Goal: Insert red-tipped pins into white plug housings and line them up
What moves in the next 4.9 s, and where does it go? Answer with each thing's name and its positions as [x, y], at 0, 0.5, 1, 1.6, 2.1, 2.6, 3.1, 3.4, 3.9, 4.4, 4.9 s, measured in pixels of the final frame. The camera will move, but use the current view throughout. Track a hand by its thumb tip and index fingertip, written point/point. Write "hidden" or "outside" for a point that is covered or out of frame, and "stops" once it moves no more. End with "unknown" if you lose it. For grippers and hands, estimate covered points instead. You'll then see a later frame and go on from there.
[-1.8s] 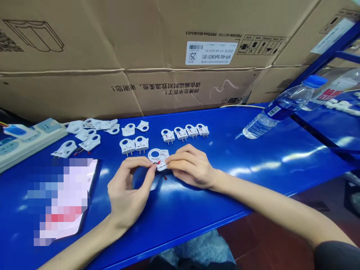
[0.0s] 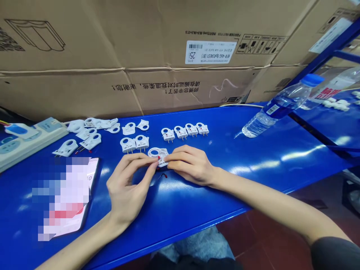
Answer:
white plug housing: [159, 156] [160, 155] [162, 152] [164, 152] [163, 144] [157, 140] stops
white plug housing: [142, 142] [142, 142] [142, 142] [142, 142] [142, 142] [142, 142] [142, 142] [142, 142] [137, 141] [170, 157] [168, 161]
red-tipped pin: [159, 158] [159, 156] [160, 153] [161, 152] [161, 145] hidden hidden hidden hidden hidden hidden
red-tipped pin: [165, 175] [165, 175] [165, 175] [165, 175] [162, 175] [160, 175] [157, 175] hidden hidden hidden [165, 166]
left hand: [156, 164]/[156, 159] [153, 164]/[156, 157] [154, 166]/[156, 157] [155, 166]/[157, 156] [164, 171]/[163, 170] [161, 173]/[165, 174] [161, 173]/[162, 170] [160, 173]/[162, 175] [164, 173]/[165, 173] [164, 173]/[171, 171] [162, 168]/[168, 164]
right hand: [171, 167]/[166, 168] [173, 166]/[170, 171] [174, 161]/[171, 166] [175, 162]/[173, 167] [176, 152]/[171, 157] [164, 145]/[161, 147] [161, 142]/[156, 140] [152, 147]/[146, 139] [143, 145]/[141, 144] [178, 164]/[172, 161] [174, 169]/[169, 163]

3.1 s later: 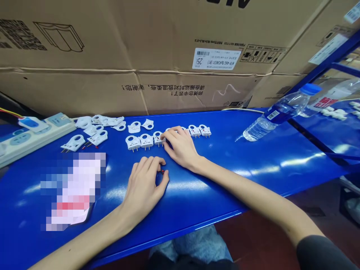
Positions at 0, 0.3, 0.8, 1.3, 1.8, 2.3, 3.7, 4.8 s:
white plug housing: [146, 140] [146, 140] [143, 139] [175, 155] [172, 159] [171, 162] [171, 155] [170, 156]
red-tipped pin: [162, 172] hidden hidden hidden [170, 163] [168, 162] [166, 157] [167, 158]
left hand: [165, 170]/[166, 168] [165, 170]/[166, 172] [168, 170]/[169, 170] [169, 170]/[175, 168] [167, 165]/[173, 161] [165, 164]/[172, 161] [162, 161]/[163, 160] [163, 161]/[164, 160]
right hand: [165, 141]/[161, 139] [157, 146]/[152, 137] [149, 142]/[147, 141] [182, 162]/[176, 160] [177, 167]/[173, 161] [175, 170]/[172, 159] [179, 161]/[174, 156] [179, 163]/[173, 157]

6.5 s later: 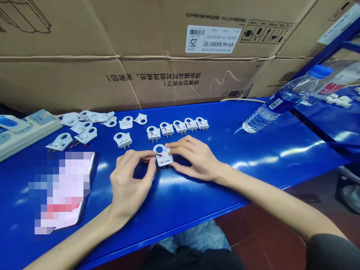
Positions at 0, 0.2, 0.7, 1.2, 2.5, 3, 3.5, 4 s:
white plug housing: [163, 155] [163, 155] [163, 155] [165, 149] [138, 136] stops
white plug housing: [123, 140] [123, 140] [123, 140] [123, 140] [123, 140] [118, 136] [161, 150] [162, 157]
left hand: [154, 158]/[156, 155] [154, 158]/[157, 156] [155, 159]/[159, 158] [155, 162]/[158, 157] [155, 173]/[159, 173] [157, 172]/[161, 172] [151, 163]/[155, 159] [153, 159]/[156, 160]
right hand: [172, 163]/[168, 156] [172, 163]/[167, 156] [172, 162]/[168, 156] [173, 157]/[171, 152] [138, 142]/[132, 138] [125, 140]/[122, 138] [169, 160]/[164, 158] [169, 164]/[165, 161]

